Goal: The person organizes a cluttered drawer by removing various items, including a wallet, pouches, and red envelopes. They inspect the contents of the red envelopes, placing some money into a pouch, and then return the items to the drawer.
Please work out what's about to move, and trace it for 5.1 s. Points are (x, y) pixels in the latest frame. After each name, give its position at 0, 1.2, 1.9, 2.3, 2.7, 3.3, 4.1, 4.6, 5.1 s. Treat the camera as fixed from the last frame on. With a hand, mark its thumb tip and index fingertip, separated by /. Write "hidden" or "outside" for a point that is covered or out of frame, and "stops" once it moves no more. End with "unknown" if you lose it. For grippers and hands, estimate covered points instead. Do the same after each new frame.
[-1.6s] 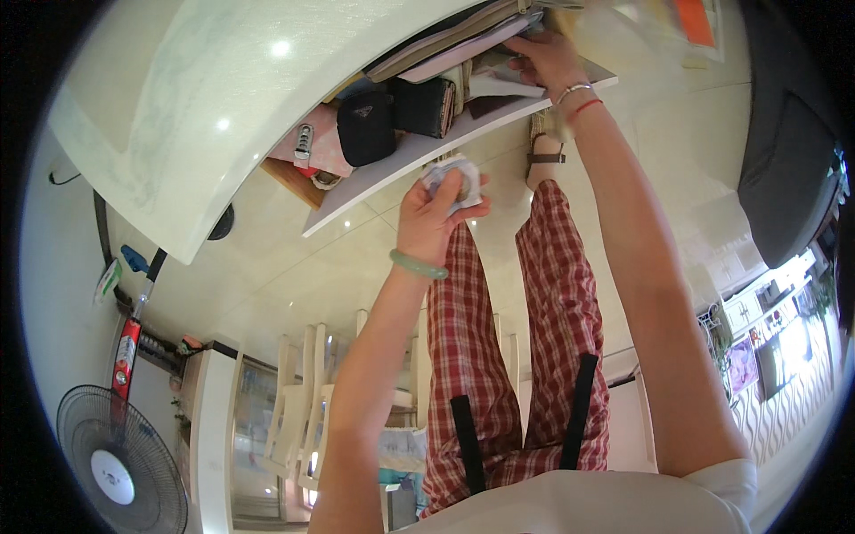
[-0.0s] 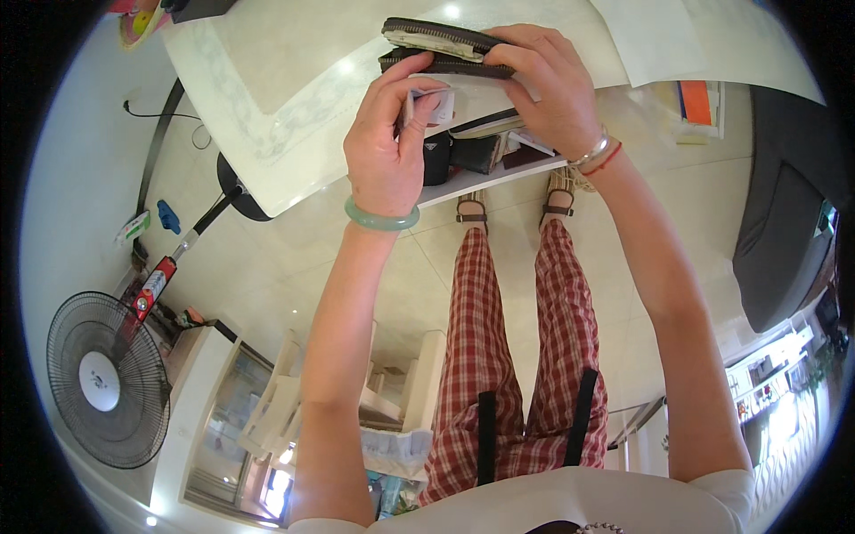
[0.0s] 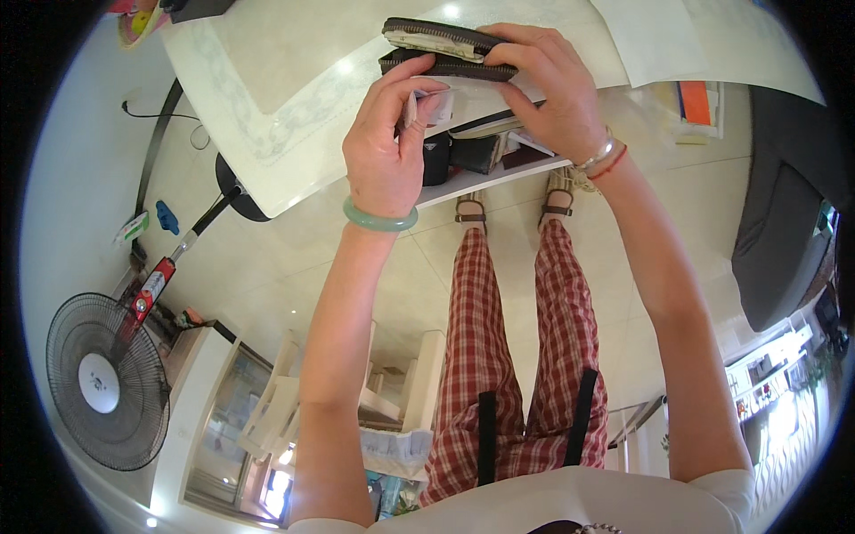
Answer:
folded banknotes: (430, 105) (444, 126) (434, 112) (475, 29) (466, 32) (477, 57) hidden hidden hidden
brown monogram zip wallet: (444, 48) (463, 50) (461, 59) (474, 69) (468, 62) (485, 65) (466, 58) (443, 134) (472, 192)
left hand: (429, 101)/(434, 88) (433, 117)/(450, 100) (421, 108)/(440, 89) (453, 20)/(463, 9) (447, 26)/(451, 14) (462, 66)/(473, 40) (433, 71)/(460, 47) (420, 123)/(455, 102) (455, 187)/(492, 171)
right hand: (500, 76)/(496, 53) (504, 44)/(508, 35) (507, 46)/(493, 37) (494, 45)/(486, 30) (497, 37)/(509, 36) (485, 107)/(500, 14) (489, 91)/(487, 26) (498, 152)/(495, 105) (503, 245)/(503, 246)

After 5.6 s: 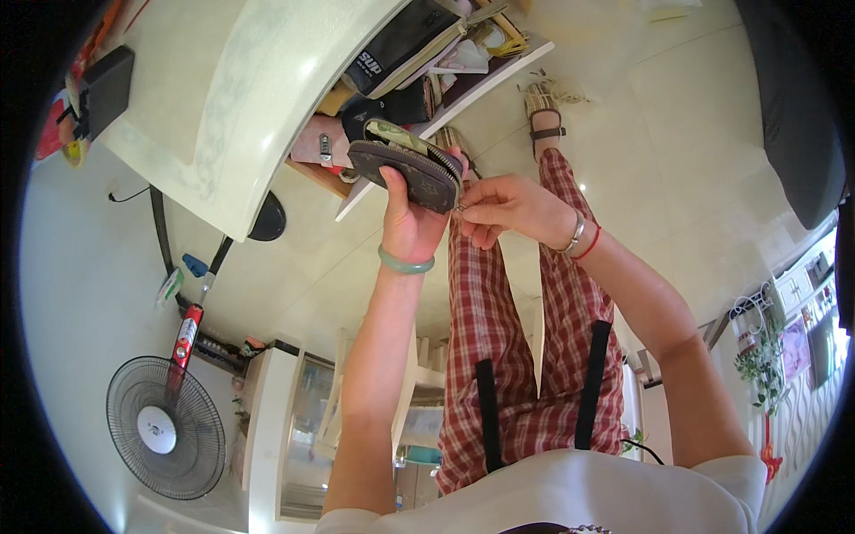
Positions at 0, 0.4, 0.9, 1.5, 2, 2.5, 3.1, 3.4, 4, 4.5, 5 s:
brown monogram zip wallet: (406, 168) (420, 174) (400, 166) (375, 161) (372, 196) (389, 133) (401, 131) (406, 122) (396, 129) stops
black and khaki bag: (401, 51) (401, 51) (401, 51) (417, 77) (417, 128) (422, 109) (429, 107) (436, 103) stops
pink bag with blue pocket: (434, 64) (434, 64) (434, 64) (451, 36) (424, 88) (430, 70) stops
dark red envelope with rounded end: hidden hidden hidden hidden hidden hidden (564, 77) (641, 92) (620, 82) (641, 67) (691, 74)
left hand: (376, 171)/(429, 144) (417, 178)/(425, 157) (419, 175)/(409, 154) (394, 172)/(363, 137) (390, 206)/(364, 173) (396, 149)/(378, 96) (406, 151)/(385, 98) (419, 131)/(401, 82) (557, 142)/(561, 125) (537, 104)/(535, 89) (548, 157)/(562, 143)
right hand: (464, 205)/(469, 222) (494, 176)/(498, 197) (465, 33)/(466, 37) (439, 98)/(456, 78) (439, 146)/(451, 117) (462, 55)/(464, 57) (587, 86)/(580, 89) (652, 99)/(646, 106) (640, 93)/(639, 95) (651, 77)/(645, 78) (692, 70)/(688, 73)

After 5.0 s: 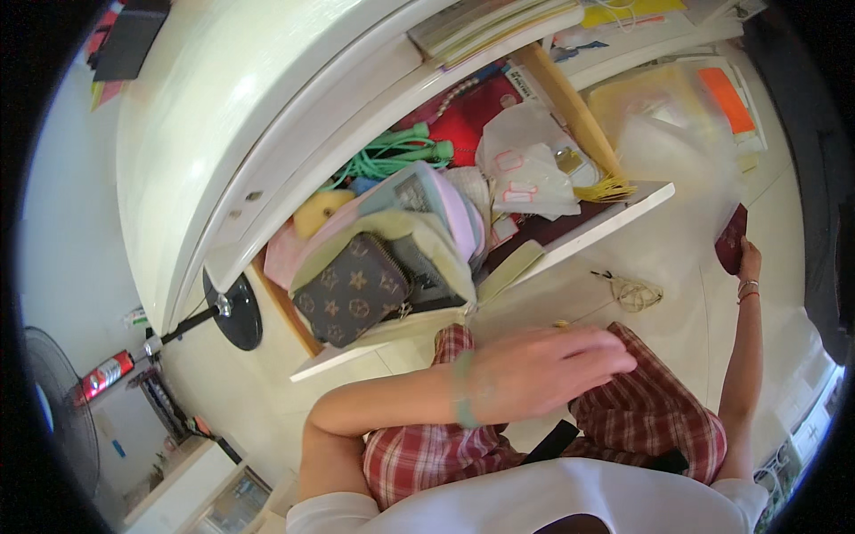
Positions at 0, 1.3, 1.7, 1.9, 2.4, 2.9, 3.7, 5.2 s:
brown monogram zip wallet: (351, 288) (278, 405) (509, 391) (500, 391) (474, 391) (474, 391) (474, 391) hidden
black and khaki bag: (421, 264) (329, 354) (565, 361) (552, 363) (512, 366) (457, 369) stops
pink bag with blue pocket: (421, 203) (412, 231) (361, 266) (504, 377) (556, 361) (494, 414) stops
dark red envelope with rounded end: (732, 240) hidden hidden hidden (703, 263) hidden hidden hidden
black pouch with triangle logo: hidden hidden hidden (356, 273) (356, 273) (368, 270) (361, 245) (469, 376)
black polka-dot wallet: hidden hidden hidden (434, 235) (434, 235) (431, 237) (420, 259) (464, 435)
pink wallet with silver clasp: (285, 256) (285, 256) (285, 256) (285, 256) (285, 256) (285, 256) (285, 256) (321, 275)
left hand: (589, 387)/(617, 363) (282, 409)/(283, 314) (537, 385)/(527, 323) (522, 350)/(507, 303) (520, 355)/(520, 328) (356, 282)/(332, 250) (345, 266)/(333, 247) (312, 301)/(327, 261)
right hand: (741, 233)/(735, 238) (424, 211)/(449, 150) (403, 251)/(393, 182) (617, 334)/(560, 239) (588, 350)/(587, 322) (443, 244)/(439, 189) (449, 258)/(434, 194) (405, 236)/(392, 190)

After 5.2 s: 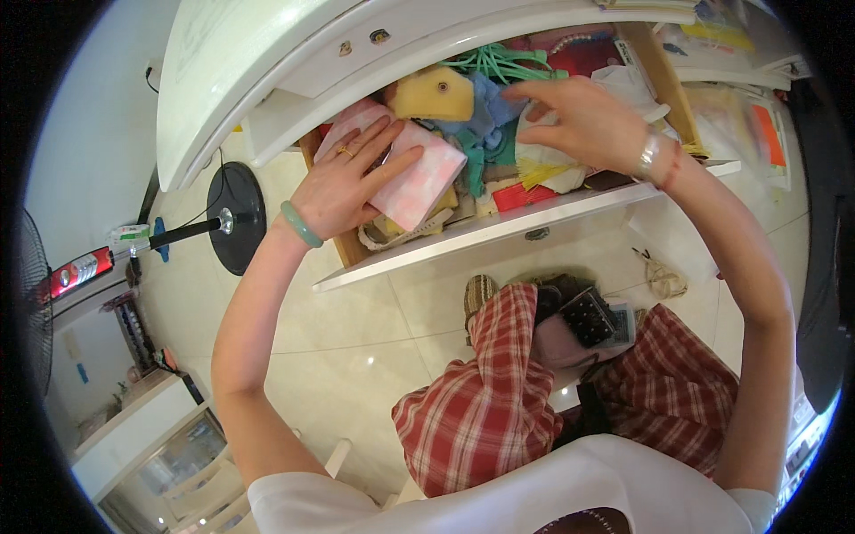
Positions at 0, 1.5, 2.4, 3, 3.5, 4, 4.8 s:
pink wallet with silver clasp: (398, 167) (448, 302) (442, 314) stops
blue gloves: (492, 109) (574, 318) (590, 301) stops
red envelope with cartoon print: hidden (363, 163) (371, 183) (718, 255) (720, 275) stops
small lavender case: hidden hidden (353, 115) (353, 115) (362, 161) (369, 143) (369, 143)
left hand: (370, 200)/(413, 152) (462, 342)/(461, 322) (290, 196)/(306, 185) (356, 177)/(351, 147) (351, 184)/(368, 136) (365, 149)/(363, 120) (349, 181)/(365, 143)
right hand: (521, 138)/(513, 96) (600, 330)/(596, 311) (563, 172)/(541, 162) (747, 241)/(739, 217) (647, 182)/(635, 158) (616, 203)/(615, 190) (612, 192)/(615, 185)

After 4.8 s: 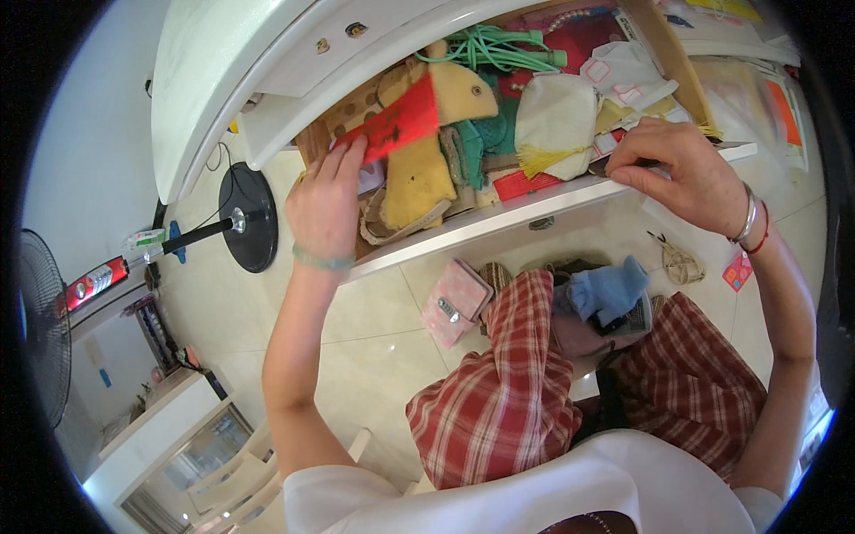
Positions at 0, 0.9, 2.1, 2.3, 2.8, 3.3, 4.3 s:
red envelope with gold characters: (391, 125) (775, 257) (680, 262) stops
yellow mitten: (460, 92) (459, 96) (387, 151) (392, 186) stops
green jump rope: (497, 49) (497, 49) (532, 93) (556, 156) (549, 154) (533, 153) (553, 149)
round black case: hidden hidden (422, 84) (422, 84) (462, 112) (452, 107) (342, 169)
orange and black cords: hidden hidden (442, 57) (442, 57) (442, 57) (442, 57) (509, 60)
left hand: (349, 175)/(362, 136) (449, 125)/(464, 76) (357, 184)/(387, 157) (411, 123)/(396, 91) (430, 132)/(440, 90) (448, 146)/(443, 106) (330, 160)/(321, 140)
right hand: (624, 177)/(627, 169) (798, 218)/(791, 206) (597, 78)/(569, 64) (614, 140)/(589, 127) (599, 143)/(588, 126) (565, 164)/(547, 134) (616, 81)/(605, 65)

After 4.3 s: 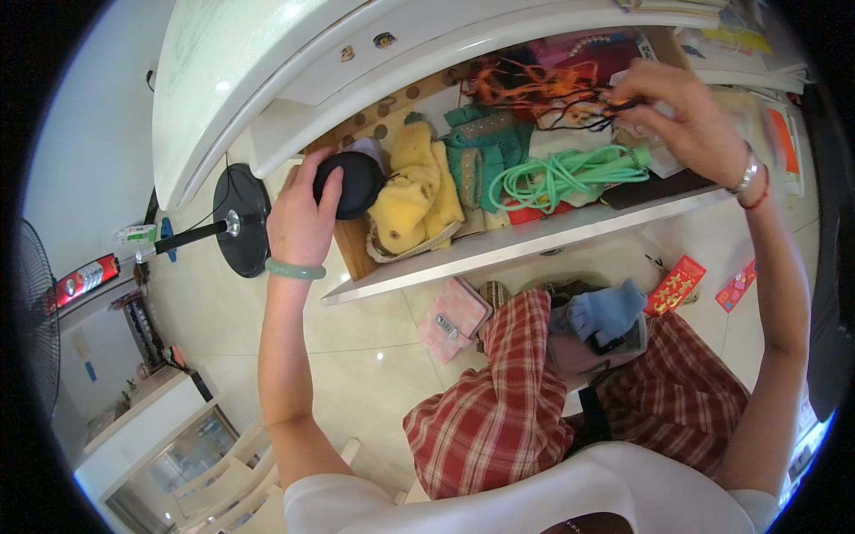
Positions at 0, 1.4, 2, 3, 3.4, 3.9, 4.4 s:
green jump rope: (564, 178) (540, 196) (534, 197) (548, 186) (553, 181) stops
round black case: (349, 184) hidden (361, 172) stops
orange and black cords: (534, 91) (381, 148) (370, 124) stops
teal knitted mitten: (478, 174) (478, 174) (494, 160) (531, 147) (548, 135) (598, 86) (601, 95)
teal knitted mitten: (484, 128) (484, 128) (484, 128) hidden hidden (484, 134) (446, 113)
left hand: (336, 174)/(327, 153) (348, 163)/(360, 127) (468, 177)/(481, 142) (438, 94)/(456, 97) (484, 123)/(494, 112) (468, 132)/(452, 97) (429, 113)/(431, 92)
right hand: (631, 114)/(621, 97) (594, 215)/(578, 192) (585, 218)/(583, 211) (584, 180)/(553, 145) (590, 172)/(552, 127) (634, 118)/(609, 75) (639, 112)/(610, 75)

